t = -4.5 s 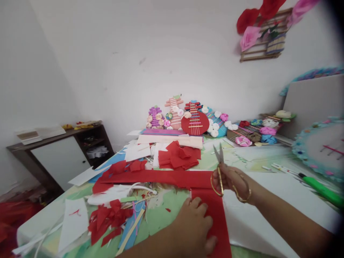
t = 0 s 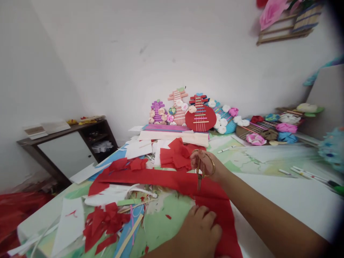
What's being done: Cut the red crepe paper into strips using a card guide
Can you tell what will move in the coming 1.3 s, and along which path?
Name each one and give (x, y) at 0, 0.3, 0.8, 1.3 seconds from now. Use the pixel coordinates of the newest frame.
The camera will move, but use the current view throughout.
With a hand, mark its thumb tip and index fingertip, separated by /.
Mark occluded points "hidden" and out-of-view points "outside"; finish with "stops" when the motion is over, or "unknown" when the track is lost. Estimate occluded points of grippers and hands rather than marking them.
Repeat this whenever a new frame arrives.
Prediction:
gold-handled scissors: (201, 168) (218, 188) (225, 189) (210, 192)
left hand: (230, 257)/(217, 230) (214, 208)/(207, 189) (227, 214)/(230, 212) (230, 202)/(219, 199)
right hand: (199, 150)/(194, 159) (204, 167)/(200, 169) (218, 179)/(212, 178) (219, 223)/(217, 214)

